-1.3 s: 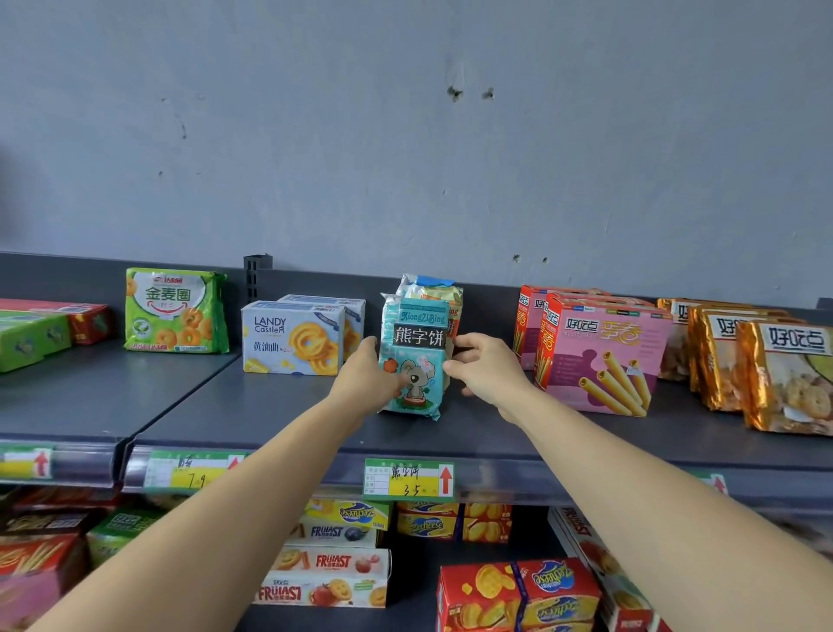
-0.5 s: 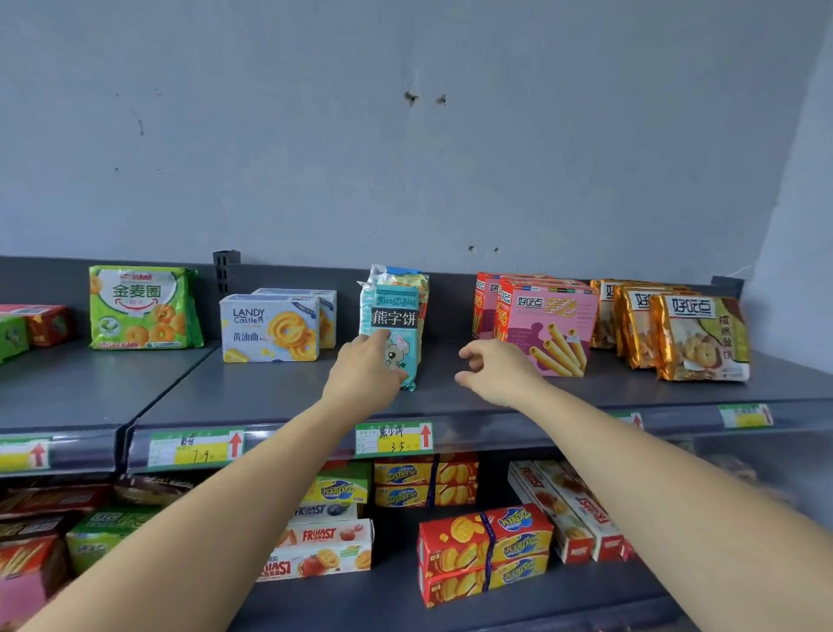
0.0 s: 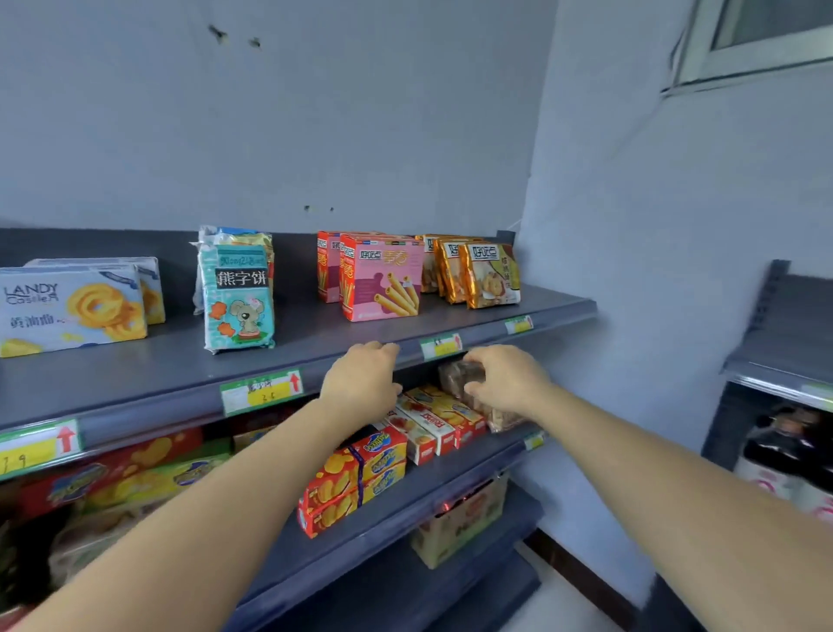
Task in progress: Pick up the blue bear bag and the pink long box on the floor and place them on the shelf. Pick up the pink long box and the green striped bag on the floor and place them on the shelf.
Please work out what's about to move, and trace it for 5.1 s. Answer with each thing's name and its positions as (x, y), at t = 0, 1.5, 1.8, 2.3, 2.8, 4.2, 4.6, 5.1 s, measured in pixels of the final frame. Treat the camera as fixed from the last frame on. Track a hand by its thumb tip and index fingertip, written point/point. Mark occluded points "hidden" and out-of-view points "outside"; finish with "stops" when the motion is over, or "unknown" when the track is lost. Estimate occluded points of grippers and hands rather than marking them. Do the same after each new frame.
left hand: (400, 382)/(395, 345) outside unknown

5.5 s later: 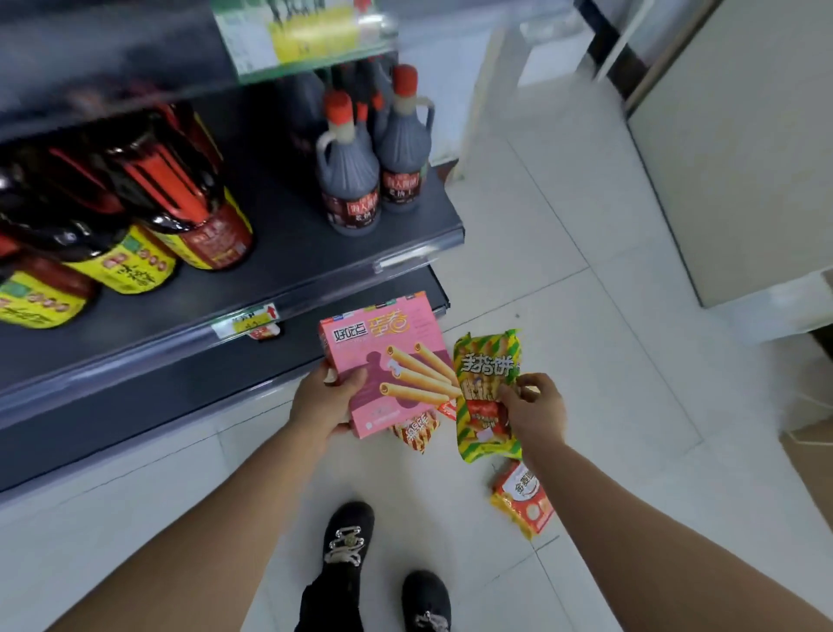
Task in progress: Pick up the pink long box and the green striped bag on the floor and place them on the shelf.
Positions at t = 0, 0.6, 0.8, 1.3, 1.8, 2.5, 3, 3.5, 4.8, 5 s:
pink egg roll box: (389, 364) (64, 438) outside hidden hidden hidden hidden hidden hidden hidden
green and yellow striped bag: (488, 395) (343, 362) (26, 397) hidden hidden hidden hidden hidden hidden hidden
left hand: (367, 364)/(358, 358) outside unknown
right hand: (500, 384)/(512, 380) (359, 330)/(379, 339) (5, 345)/(18, 356) unknown

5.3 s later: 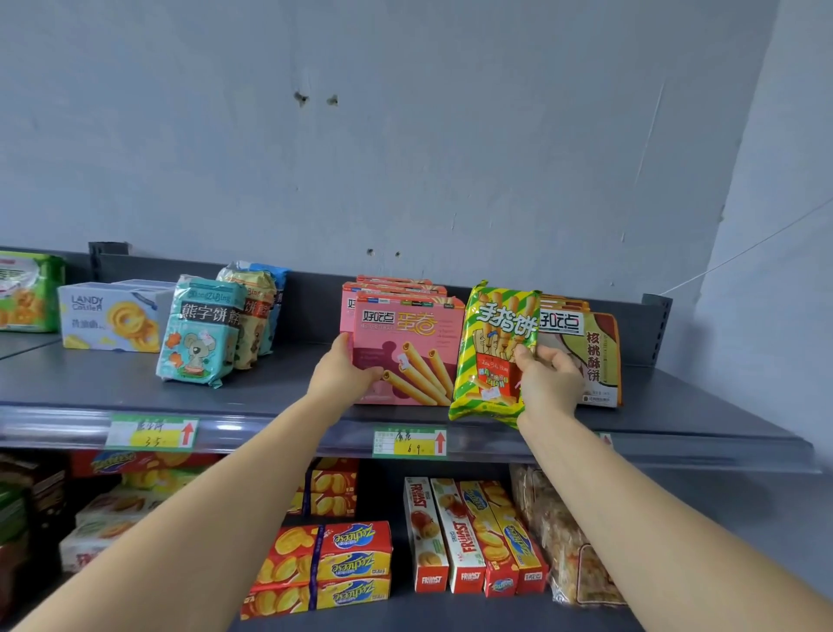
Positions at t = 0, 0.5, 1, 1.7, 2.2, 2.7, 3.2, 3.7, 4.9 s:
pink egg roll box: (405, 353) (359, 357) stops
green and yellow striped bag: (496, 353) (396, 351) (119, 347) outside outside outside outside outside outside
left hand: (381, 370)/(362, 341) (336, 348)/(328, 336) (88, 365)/(92, 334) outside outside outside outside outside outside
right hand: (518, 345)/(528, 344) (424, 340)/(437, 339) (166, 325)/(177, 326) outside outside outside outside outside outside

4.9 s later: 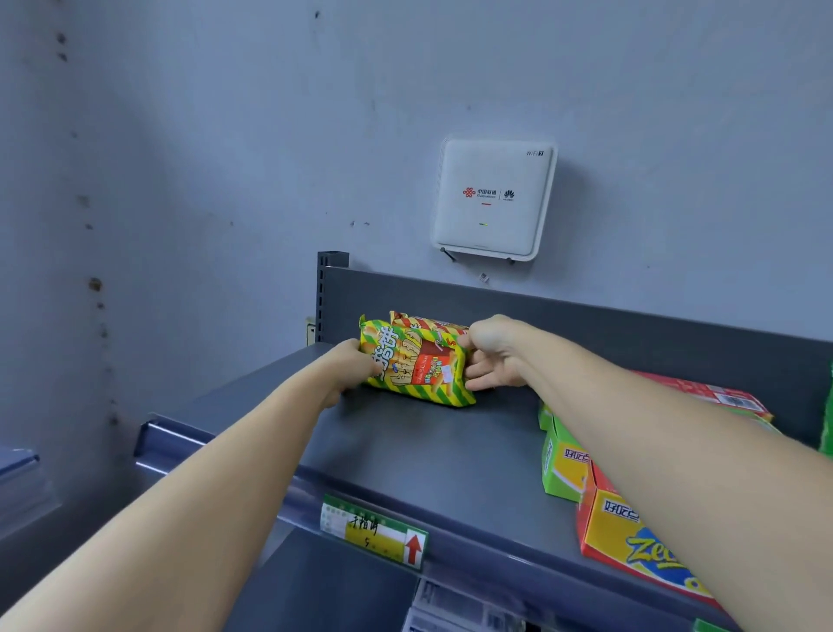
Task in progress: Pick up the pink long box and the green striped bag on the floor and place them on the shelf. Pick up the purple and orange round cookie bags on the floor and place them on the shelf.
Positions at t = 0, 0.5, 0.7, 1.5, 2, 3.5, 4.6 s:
left hand: (381, 366)/(377, 358) (396, 336)/(374, 308) (453, 330)/(442, 298) outside unknown
right hand: (465, 347)/(461, 349) (484, 337)/(504, 323) (534, 341)/(551, 314) outside unknown

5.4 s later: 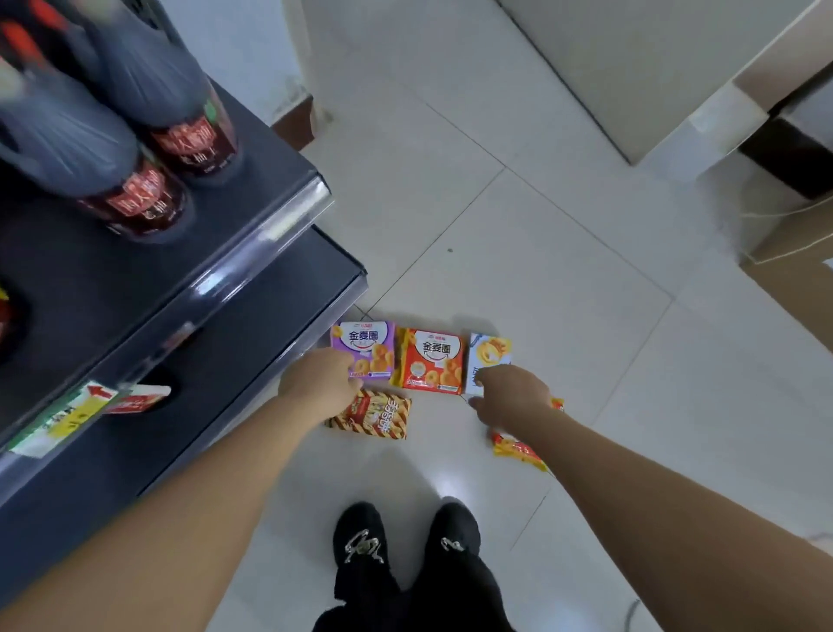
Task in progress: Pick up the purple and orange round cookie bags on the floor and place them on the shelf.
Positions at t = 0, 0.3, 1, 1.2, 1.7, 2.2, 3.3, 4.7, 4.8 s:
purple round cookie bag: (363, 348) (363, 348) (366, 350) (371, 353) (370, 337) (84, 434) hidden hidden hidden
orange round cookie bag: (431, 361) (431, 361) (427, 365) (426, 358) (450, 329) (315, 321) hidden hidden hidden
left hand: (360, 373)/(349, 365) (364, 372)/(354, 359) (346, 353)/(333, 350) (357, 353)/(345, 351) (348, 337)/(332, 339) outside unknown
right hand: (471, 393)/(479, 381) (445, 373)/(456, 375) (444, 360)/(449, 364) (446, 346)/(449, 347) (485, 311)/(478, 318) (391, 208)/(385, 252) unknown

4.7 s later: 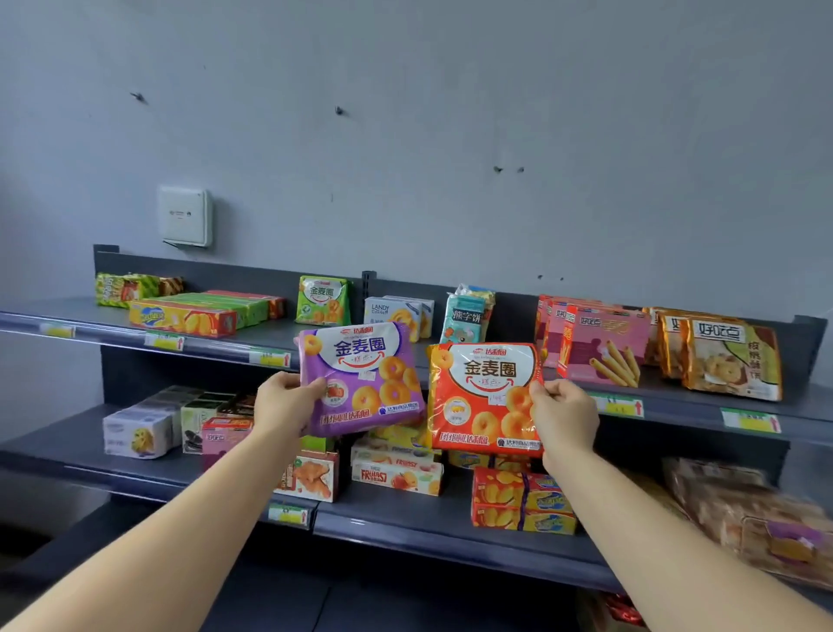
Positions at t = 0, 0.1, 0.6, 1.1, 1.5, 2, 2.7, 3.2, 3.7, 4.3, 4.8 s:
purple round cookie bag: (361, 377) (337, 360) (259, 317) (271, 298) (275, 297) (291, 305) (304, 306) (308, 306) (305, 303) (289, 301) hidden
orange round cookie bag: (484, 397) (454, 378) (364, 332) (330, 309) (327, 305) (330, 287) (308, 280) (285, 287) (285, 287) (285, 287) hidden
left hand: (327, 376)/(315, 380) (305, 358)/(294, 363) (230, 317)/(219, 322) (246, 298)/(240, 302) (255, 296)/(250, 298) (276, 303)/(272, 303) (293, 312)/(289, 303) (294, 315)/(280, 298) (303, 314)/(292, 295) (346, 329)/(354, 318) (459, 460)/(478, 443)
right hand: (537, 378)/(532, 393) (504, 359)/(498, 373) (403, 320)/(399, 326) (353, 300)/(349, 303) (337, 303)/(334, 302) (335, 304)/(335, 304) (339, 298)/(330, 300) (345, 300)/(334, 305) (339, 309)/(344, 310) (378, 345)/(397, 337) (512, 517)/(557, 508)

